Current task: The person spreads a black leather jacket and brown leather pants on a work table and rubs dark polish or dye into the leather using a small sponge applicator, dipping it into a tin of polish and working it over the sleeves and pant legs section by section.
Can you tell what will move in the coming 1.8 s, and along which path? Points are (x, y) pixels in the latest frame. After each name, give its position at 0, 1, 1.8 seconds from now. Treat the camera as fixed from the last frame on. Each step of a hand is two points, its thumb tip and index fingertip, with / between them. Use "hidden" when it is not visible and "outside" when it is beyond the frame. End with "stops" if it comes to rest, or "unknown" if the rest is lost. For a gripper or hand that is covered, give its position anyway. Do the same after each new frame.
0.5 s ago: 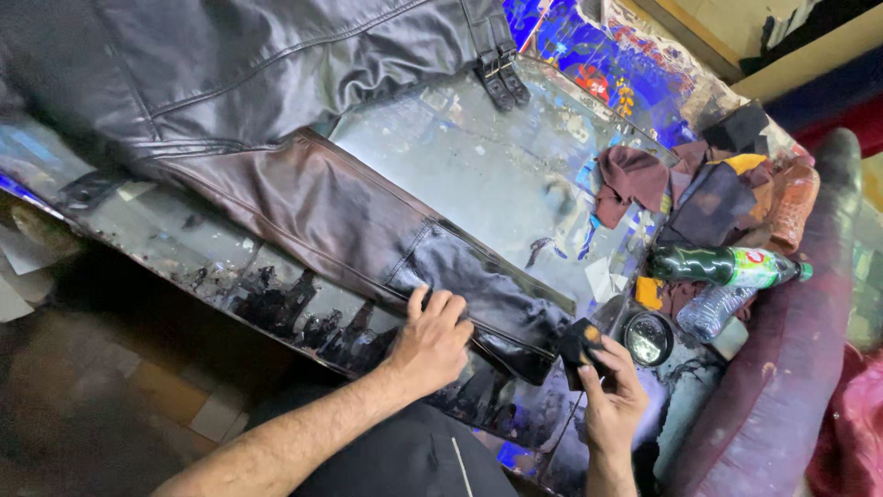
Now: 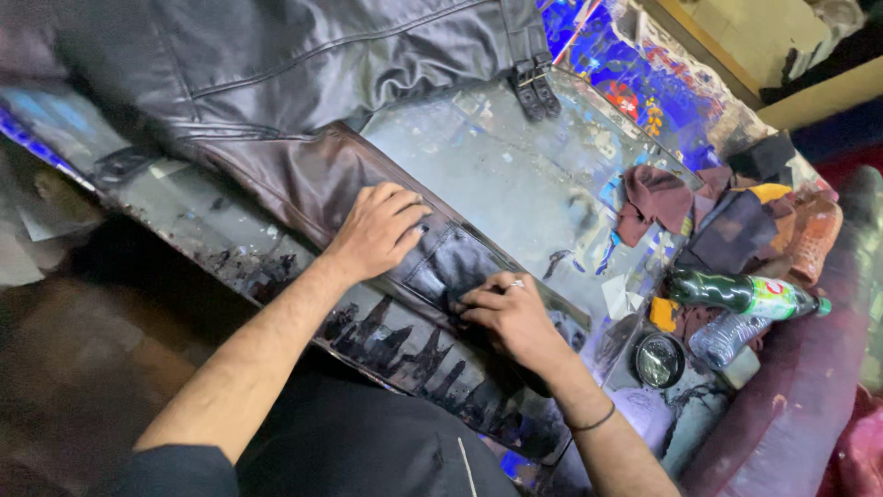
small black-stained sponge applicator: (461, 306) (529, 294) (496, 342)
left hand: (417, 235)/(425, 215) (429, 239)/(437, 213) (447, 261)/(458, 237)
right hand: (483, 331)/(471, 317) (528, 328)/(512, 307) (504, 370)/(495, 359)

